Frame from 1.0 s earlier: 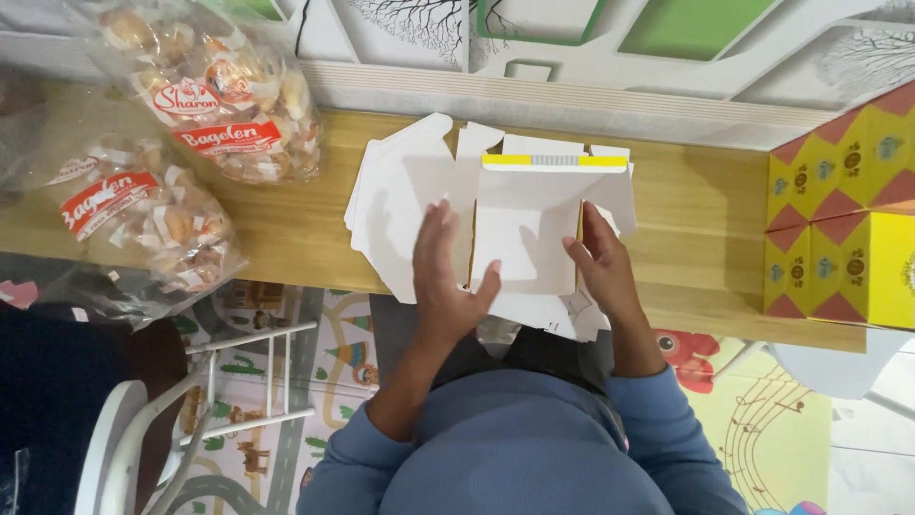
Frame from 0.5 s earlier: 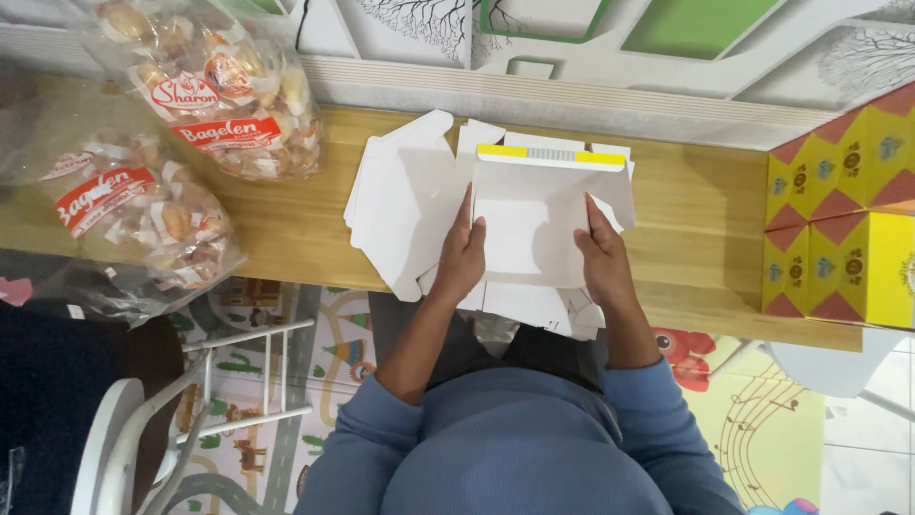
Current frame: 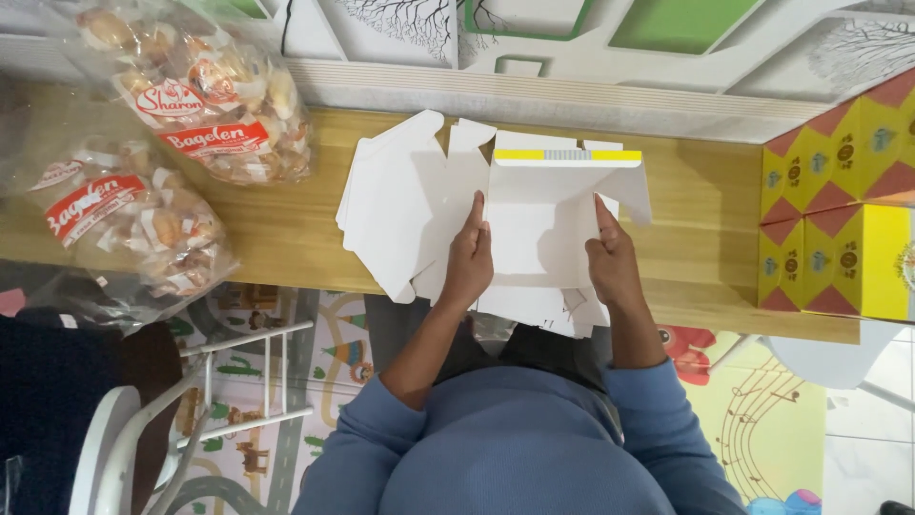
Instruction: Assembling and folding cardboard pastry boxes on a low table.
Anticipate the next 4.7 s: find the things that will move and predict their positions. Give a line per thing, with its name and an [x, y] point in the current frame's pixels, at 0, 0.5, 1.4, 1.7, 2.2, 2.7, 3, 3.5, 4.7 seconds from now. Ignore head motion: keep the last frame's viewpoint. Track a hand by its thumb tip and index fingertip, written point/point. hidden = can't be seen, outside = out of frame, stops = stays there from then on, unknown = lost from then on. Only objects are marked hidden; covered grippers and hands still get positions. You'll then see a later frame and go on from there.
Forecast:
white and yellow cardboard pastry box: [552, 222] [545, 221] [545, 221] [547, 219] [544, 218] [543, 216] [546, 213] [542, 214] [533, 219]
left hand: [484, 226]/[477, 192] [487, 239]/[450, 178] [460, 208]/[458, 178] [482, 200]/[485, 161] [503, 185]/[492, 180] [497, 183]/[491, 179] [501, 173]/[500, 153] [493, 172]/[502, 156] [521, 173]/[518, 169]
right hand: [595, 243]/[597, 195] [613, 241]/[653, 200] [672, 191]/[676, 172] [626, 199]/[627, 159] [600, 184]/[605, 173] [609, 171]/[607, 169] [622, 162]/[620, 140] [610, 169]/[612, 160] [549, 166]/[565, 166]

